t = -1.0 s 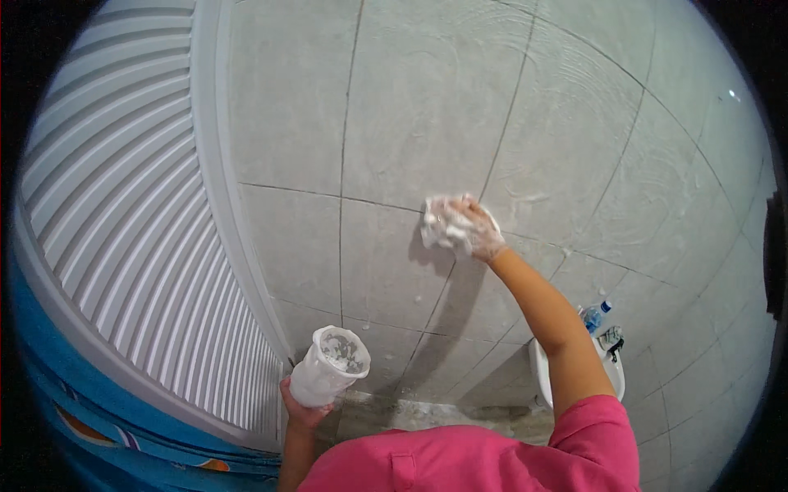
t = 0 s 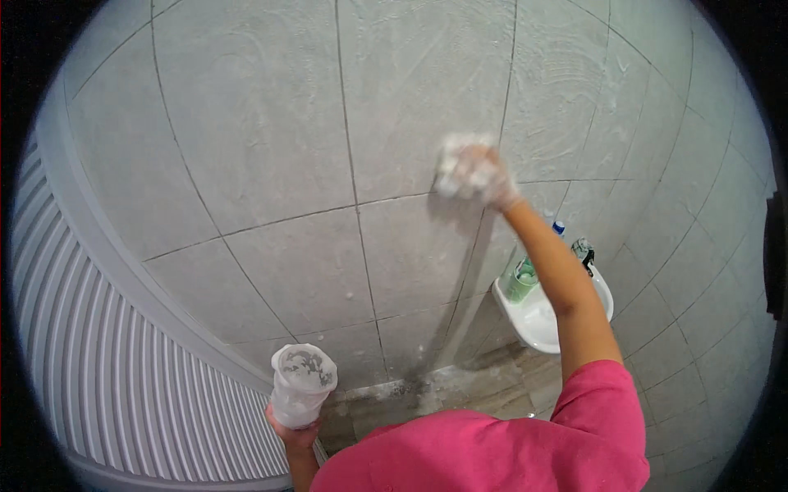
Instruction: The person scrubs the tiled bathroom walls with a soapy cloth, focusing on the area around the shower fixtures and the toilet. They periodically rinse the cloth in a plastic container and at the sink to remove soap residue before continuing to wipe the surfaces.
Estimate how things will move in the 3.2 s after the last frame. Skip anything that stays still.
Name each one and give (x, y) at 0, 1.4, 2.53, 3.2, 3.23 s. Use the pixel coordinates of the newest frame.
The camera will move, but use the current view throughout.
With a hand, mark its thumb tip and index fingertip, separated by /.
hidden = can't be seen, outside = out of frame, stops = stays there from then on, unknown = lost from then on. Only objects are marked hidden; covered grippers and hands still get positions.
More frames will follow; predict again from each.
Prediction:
soapy white cloth: (461, 167) (542, 82) (603, 45) (625, 120) (629, 123)
translucent white plastic container: (302, 386) (427, 325) (412, 389) (434, 447) (438, 445)
left hand: (270, 402)/(290, 384) (403, 345)/(421, 326) (396, 423)/(406, 394) (421, 480)/(427, 454) (424, 479)/(430, 453)
right hand: (464, 180)/(453, 162) (541, 79)/(540, 61) (590, 37)/(605, 29) (632, 113)/(622, 102) (634, 117)/(628, 104)

